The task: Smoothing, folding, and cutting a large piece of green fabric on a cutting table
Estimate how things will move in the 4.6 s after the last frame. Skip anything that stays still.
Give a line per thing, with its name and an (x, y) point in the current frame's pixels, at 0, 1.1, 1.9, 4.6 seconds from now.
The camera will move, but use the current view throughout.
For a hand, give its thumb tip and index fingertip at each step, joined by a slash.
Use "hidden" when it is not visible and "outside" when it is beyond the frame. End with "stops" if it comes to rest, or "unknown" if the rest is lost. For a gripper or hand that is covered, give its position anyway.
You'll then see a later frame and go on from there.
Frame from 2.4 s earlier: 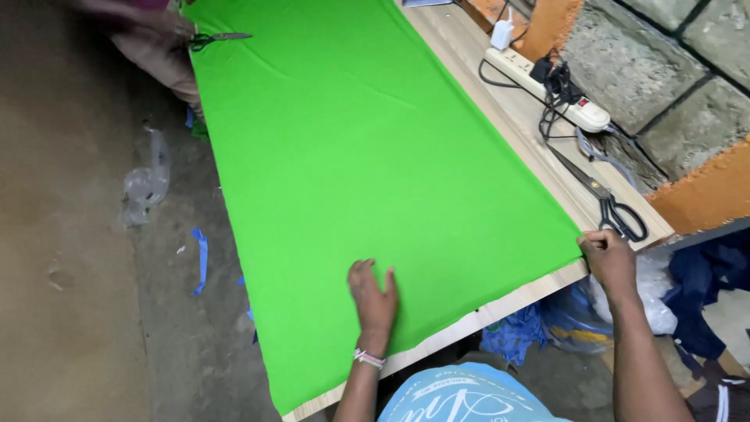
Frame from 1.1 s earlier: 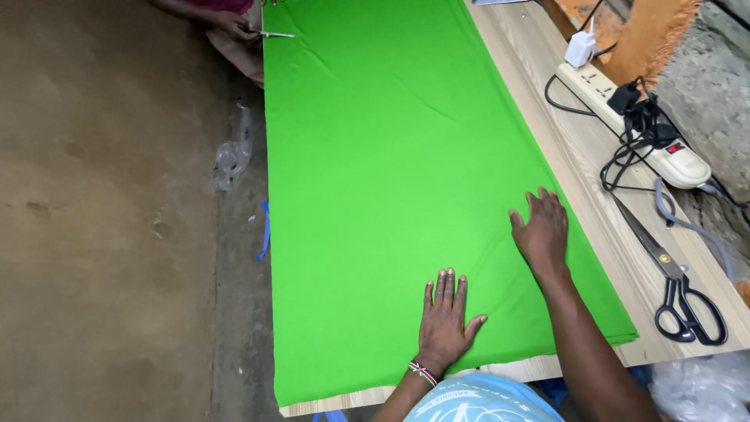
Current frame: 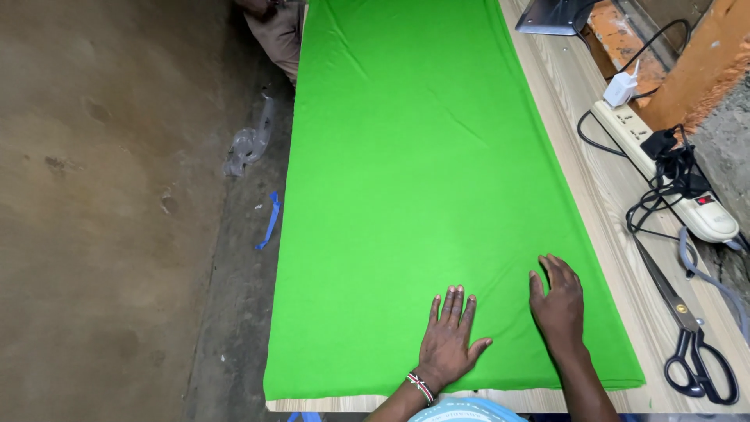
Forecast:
left hand: (492, 339)/(474, 297) (451, 318)/(440, 292) (301, 342)/(272, 333) unknown
right hand: (535, 274)/(543, 258) (535, 282)/(535, 271) (532, 282)/(528, 272) (580, 370)/(586, 353)

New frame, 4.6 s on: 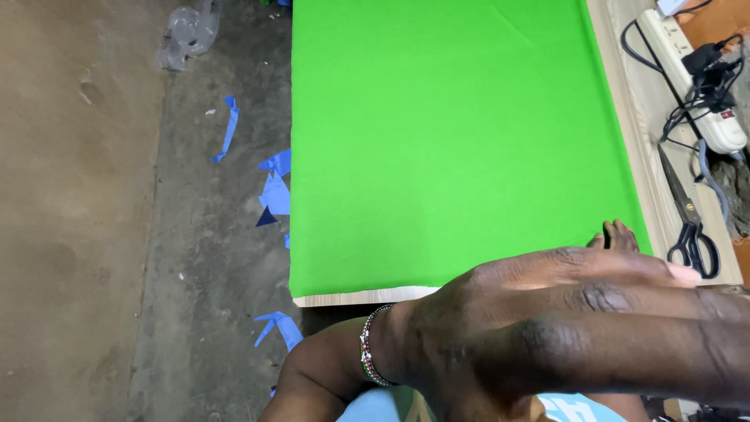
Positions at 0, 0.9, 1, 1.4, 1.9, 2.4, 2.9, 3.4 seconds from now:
right hand: (605, 258)/(611, 244) (603, 240)/(609, 226) stops

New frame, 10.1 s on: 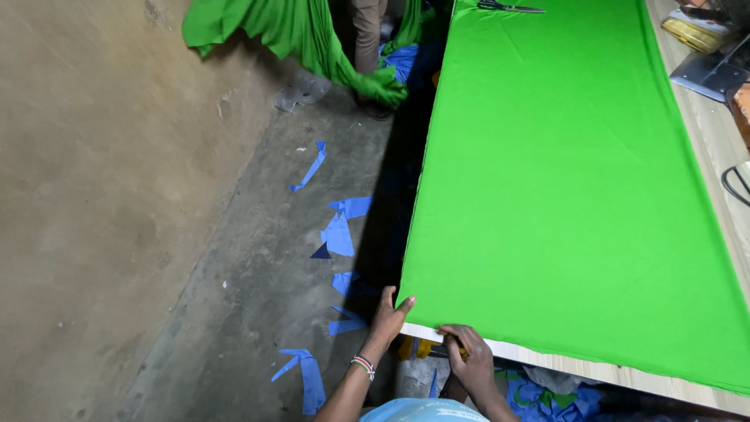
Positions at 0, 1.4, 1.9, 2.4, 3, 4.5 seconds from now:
large green fabric piece: (293, 29) (293, 29) (293, 29) (293, 29) (361, 193) (385, 225)
left hand: (412, 298)/(396, 287) (412, 302)/(393, 290) (394, 315)/(384, 305) (349, 291)/(347, 291) (326, 233)/(329, 239) (394, 252)/(392, 270)
right hand: (450, 338)/(440, 331) outside/(555, 392) unknown

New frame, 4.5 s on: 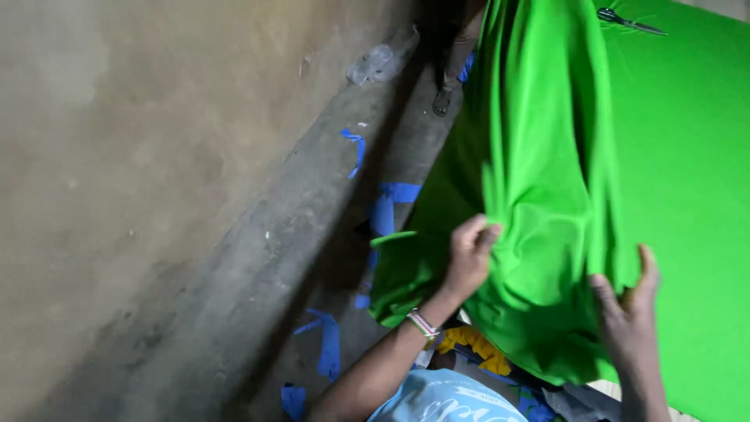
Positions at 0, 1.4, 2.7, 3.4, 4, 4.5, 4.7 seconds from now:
large green fabric piece: (533, 193) (533, 217) (486, 177) (458, 193) (432, 204) (493, 163) (486, 166)
left hand: (497, 228)/(485, 246) (461, 237)/(462, 231) (411, 262)/(414, 264) (378, 271)/(378, 265) (464, 257)/(456, 256) (459, 274)/(455, 263) (434, 266)/(432, 260)
right hand: (610, 276)/(622, 258) (566, 266)/(563, 278) (521, 254)/(515, 256) (499, 310)/(498, 299) (459, 291)/(454, 298) (480, 308)/(479, 313) (492, 300)/(496, 314)

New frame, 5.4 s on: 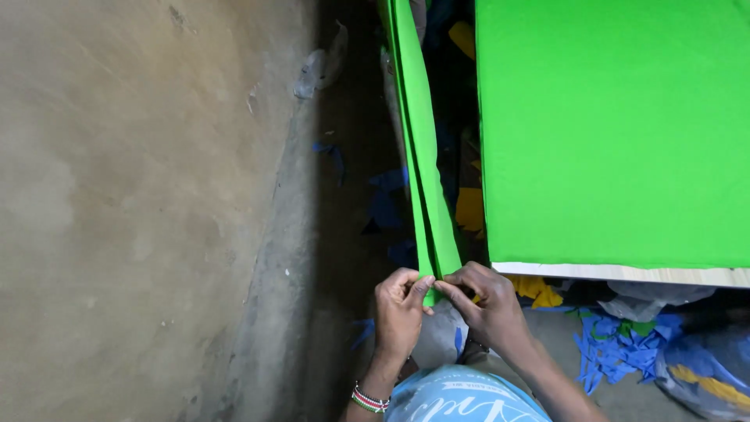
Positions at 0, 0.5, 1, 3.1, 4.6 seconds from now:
large green fabric piece: (422, 152) (392, 168) (390, 204) (352, 191) (640, 118)
left hand: (432, 277)/(433, 287) (409, 297)/(416, 302) (406, 303)/(412, 298) (123, 292)/(117, 292) (470, 225)/(467, 224)
right hand: (440, 289)/(444, 287) (419, 317)/(417, 307) (412, 323)/(410, 319) (588, 265)/(596, 285) outside

